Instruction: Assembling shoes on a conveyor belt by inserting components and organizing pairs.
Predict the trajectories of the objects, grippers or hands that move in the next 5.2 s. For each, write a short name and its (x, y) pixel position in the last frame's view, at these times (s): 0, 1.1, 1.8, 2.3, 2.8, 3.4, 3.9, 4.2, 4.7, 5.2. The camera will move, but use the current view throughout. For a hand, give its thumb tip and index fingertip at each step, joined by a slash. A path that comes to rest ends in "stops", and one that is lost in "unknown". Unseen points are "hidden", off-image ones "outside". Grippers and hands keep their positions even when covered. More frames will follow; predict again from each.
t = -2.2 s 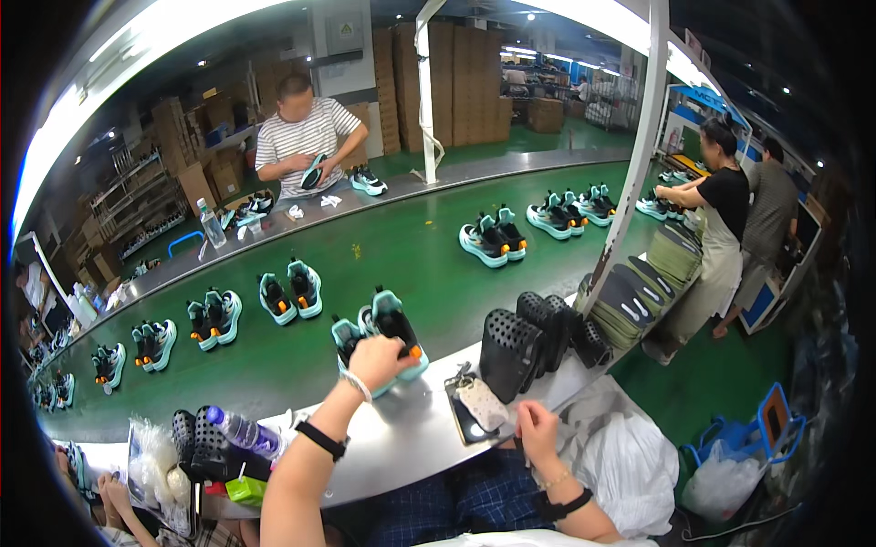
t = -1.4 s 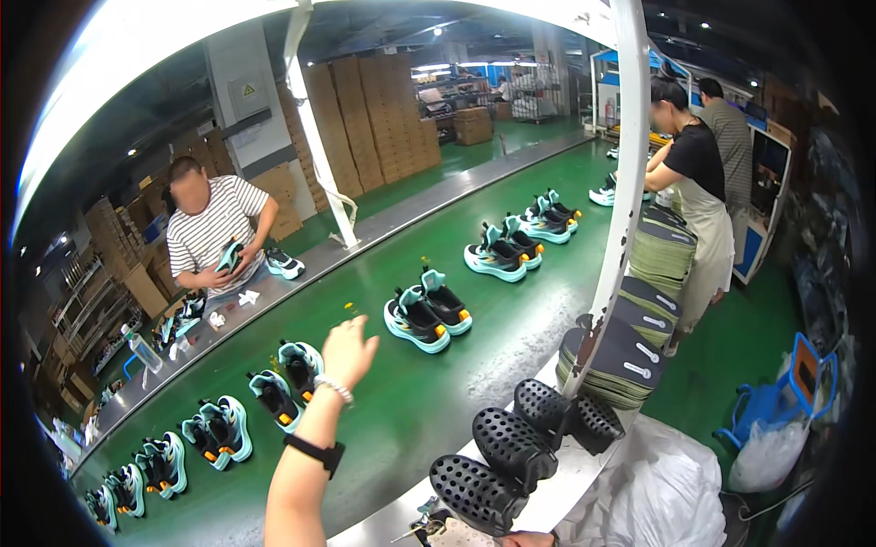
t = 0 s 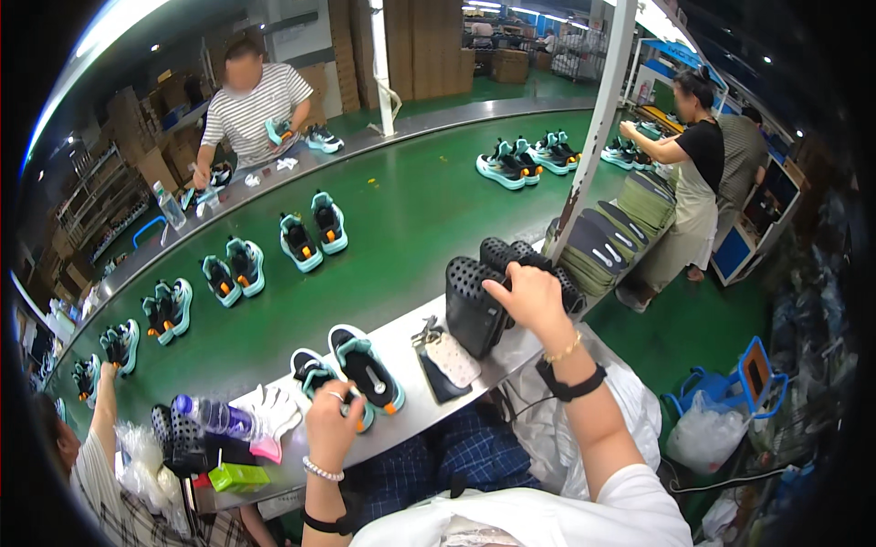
pair of teal and black sneakers: (346, 377) (355, 372) (363, 371) (377, 368) (366, 372) (352, 378) (355, 381) (356, 378) (356, 381) (392, 384)
white woven sack: hidden outside outside outside outside outside (595, 541) stops
left hand: (357, 404)/(347, 389) (375, 363)/(370, 355) (449, 338)/(448, 328) (452, 339)/(451, 329) (450, 332)/(449, 322) (368, 350)/(366, 338) (324, 394)/(313, 369) (324, 391)/(316, 355) (331, 386)/(315, 370) (372, 410)/(366, 383)
right hand: (487, 287)/(515, 280) (311, 390)/(314, 394) (380, 420)/(383, 421) (663, 484)/(661, 486) outside outside (600, 501)/(596, 507) (594, 339)/(595, 322) (509, 273)/(533, 262) (531, 284)/(561, 270)

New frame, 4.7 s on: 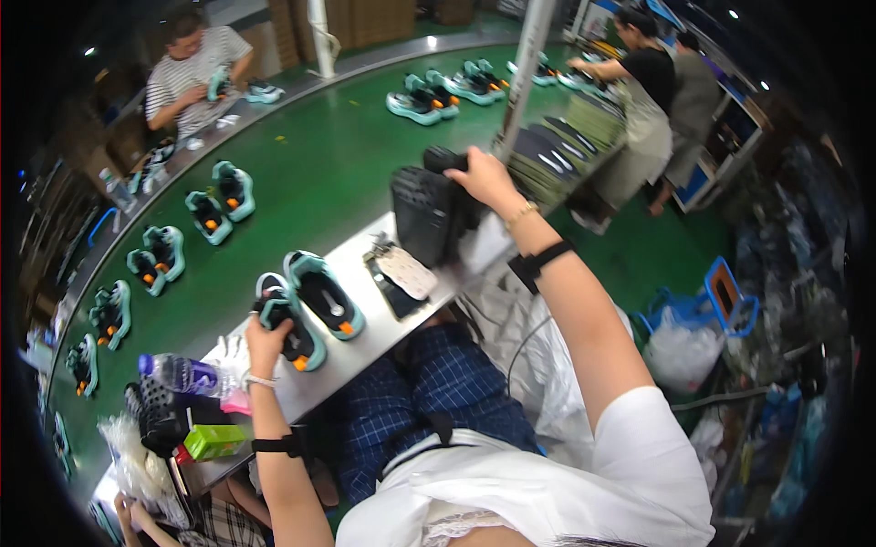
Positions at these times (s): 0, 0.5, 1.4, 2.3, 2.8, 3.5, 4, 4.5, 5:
pair of teal and black sneakers: (308, 308) (307, 296) (293, 294) (312, 302) (283, 137) (313, 157) (299, 170) (278, 167) (277, 169)
pair of teal and black sneakers: (422, 100) (422, 100) (422, 100) (422, 100) (422, 100) (422, 100) (422, 100) (422, 100) (404, 113)
black perforated shoe insert: (446, 161) (450, 134) hidden hidden hidden hidden hidden hidden hidden
left hand: (287, 321)/(270, 308) (327, 334)/(316, 305) (330, 328)/(324, 330) (339, 325)/(327, 315) (306, 146)/(294, 140) (360, 150)/(359, 136) (325, 169)/(320, 160) (298, 157)/(292, 148) (420, 130)/(414, 117)
right hand: (446, 174)/(469, 162) (450, 148)/(484, 140) (320, 299)/(319, 292) (415, 342)/(411, 335) (494, 299)/(488, 305) (482, 249)/(477, 252) (479, 249)/(477, 254) stops

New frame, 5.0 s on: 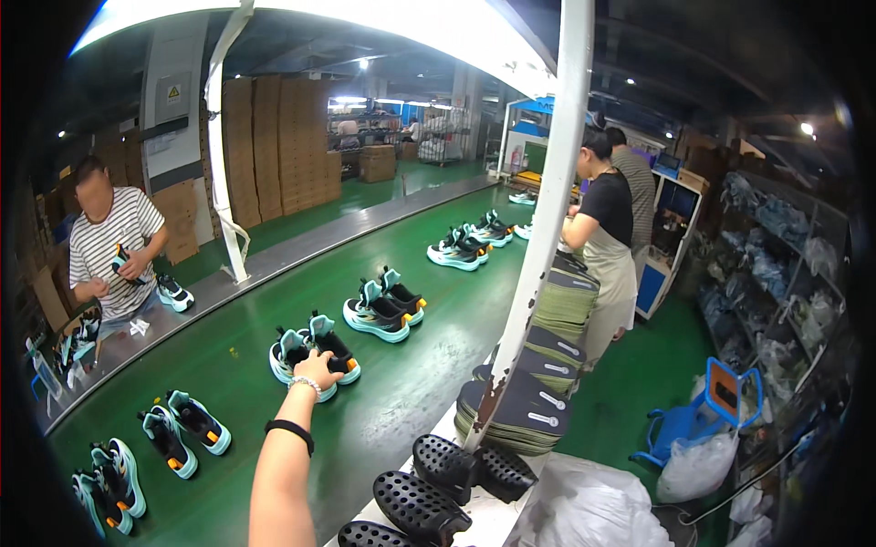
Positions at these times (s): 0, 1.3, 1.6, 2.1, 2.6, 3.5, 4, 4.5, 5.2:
pair of teal and black sneakers: (315, 356) (238, 533) outside outside outside outside outside outside outside
black perforated shoe insert: hidden hidden hidden hidden hidden hidden (425, 543) (425, 487) outside
left hand: (340, 377)/(330, 355) (278, 542)/(254, 521) outside outside outside outside outside outside outside
right hand: outside (455, 540)/(456, 540) (475, 530)/(467, 530) outside/(445, 518) unknown

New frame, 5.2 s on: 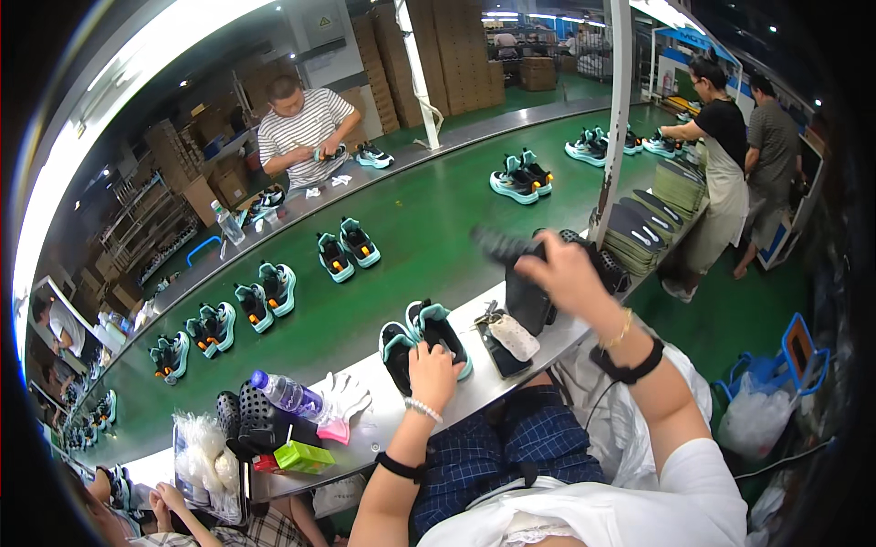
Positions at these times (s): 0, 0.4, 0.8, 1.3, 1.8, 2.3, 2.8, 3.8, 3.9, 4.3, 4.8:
pair of teal and black sneakers: (424, 347) (424, 350) (431, 344) (425, 345) (400, 268) (400, 241) hidden (362, 242) stops
pair of teal and black sneakers: (520, 178) (520, 178) (520, 178) (520, 178) (520, 178) (520, 178) (513, 173) (465, 226) (456, 236) (427, 341) (421, 354)
black perforated shoe insert: (506, 248) (433, 330) hidden hidden hidden hidden hidden hidden hidden hidden hidden
left hand: (463, 368)/(447, 359) (452, 378)/(443, 361) (456, 379)/(446, 366) (439, 389)/(428, 356) (420, 276)/(410, 266) (413, 237)/(408, 229) (518, 195)/(513, 179) (466, 249)/(458, 246) (460, 265)/(449, 262) (437, 378)/(432, 370) (363, 363)/(358, 348)
right hand: (518, 263)/(539, 246) (433, 345)/(447, 335) (440, 336)/(440, 334) (492, 325)/(488, 323) (551, 328)/(551, 328) (547, 339)/(549, 338) (544, 336)/(543, 337) (537, 336)/(538, 334) (537, 336)/(538, 334) (550, 302)/(557, 295) (523, 273)/(548, 263)

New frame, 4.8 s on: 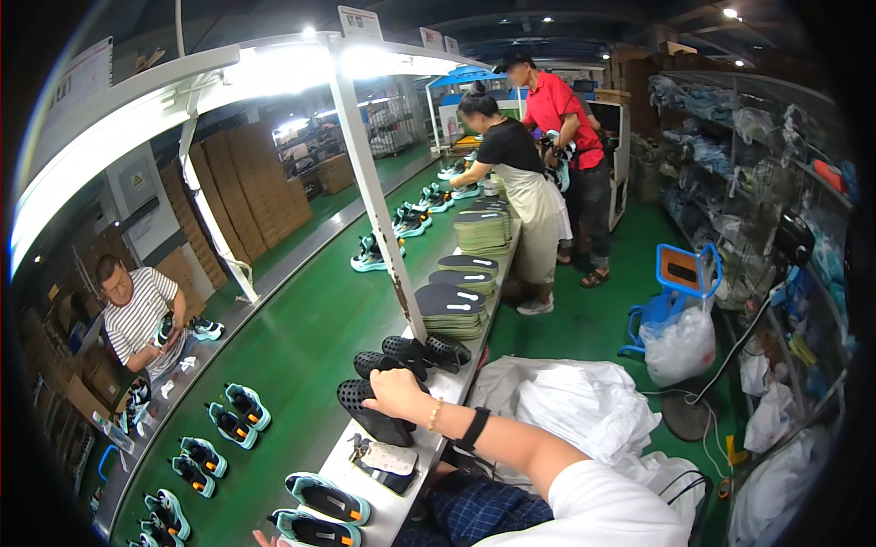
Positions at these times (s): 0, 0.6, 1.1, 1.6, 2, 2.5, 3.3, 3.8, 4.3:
black perforated shoe insert: (364, 398) (333, 522) hidden hidden hidden hidden hidden hidden hidden
black perforated shoe insert: hidden hidden (378, 366) (378, 366) (378, 366) (378, 366) (379, 363) (338, 357) (317, 484)
left hand: (279, 540)/(269, 529) (290, 516)/(305, 516) (286, 524)/(303, 521) (287, 521)/(296, 516) (327, 522)/(302, 507) (328, 527)/(299, 509) (348, 519)/(318, 502) (350, 515)/(341, 508) (355, 510)/(344, 505)
right hand: (360, 404)/(377, 384) (331, 519)/(336, 495) (310, 528)/(315, 530) (309, 537)/(316, 529) (368, 411)/(368, 390) (385, 376)/(391, 351) (377, 376)/(387, 353) (348, 378)/(359, 352) (320, 498)/(326, 481)

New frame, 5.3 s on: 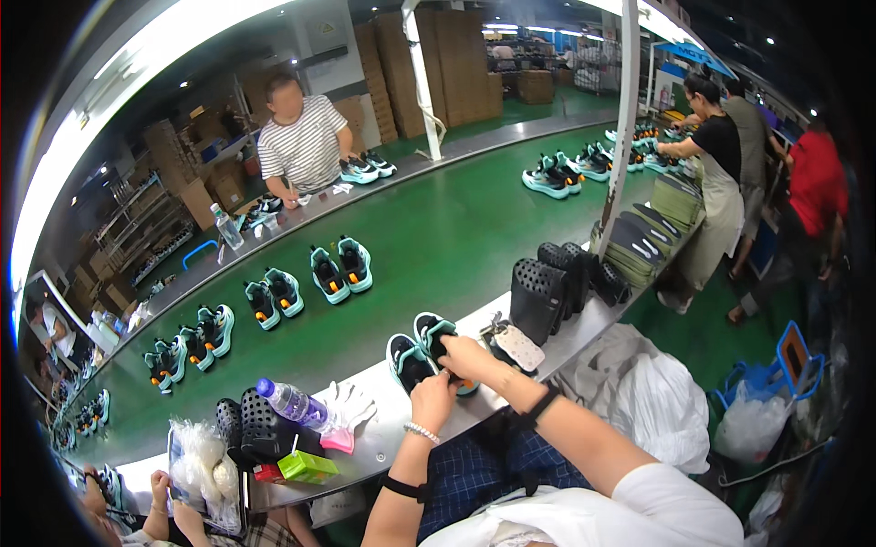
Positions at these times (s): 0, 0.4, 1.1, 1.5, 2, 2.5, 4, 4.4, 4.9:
pair of teal and black sneakers: (428, 354) (433, 328) (414, 239) (399, 250) stops
pair of teal sneakers with tag: (367, 168) (367, 168) (367, 168) (367, 168) (367, 168) (367, 168) (357, 213) (360, 211) (439, 169)
left hand: (458, 384)/(447, 382) (462, 336)/(447, 332) (420, 245)/(416, 240) (439, 264)/(440, 280) (428, 390)/(415, 376) (438, 394)/(421, 379) (448, 315)/(449, 320) (450, 312)/(451, 315) (462, 308)/(459, 307)
right hand: (445, 358)/(448, 352) (561, 335)/(555, 338) (559, 344)/(557, 347) (560, 344)/(559, 351) (557, 333)/(558, 341) (559, 336)/(560, 344) (364, 220)/(356, 208) (362, 227)/(368, 216) (417, 155)/(428, 152)

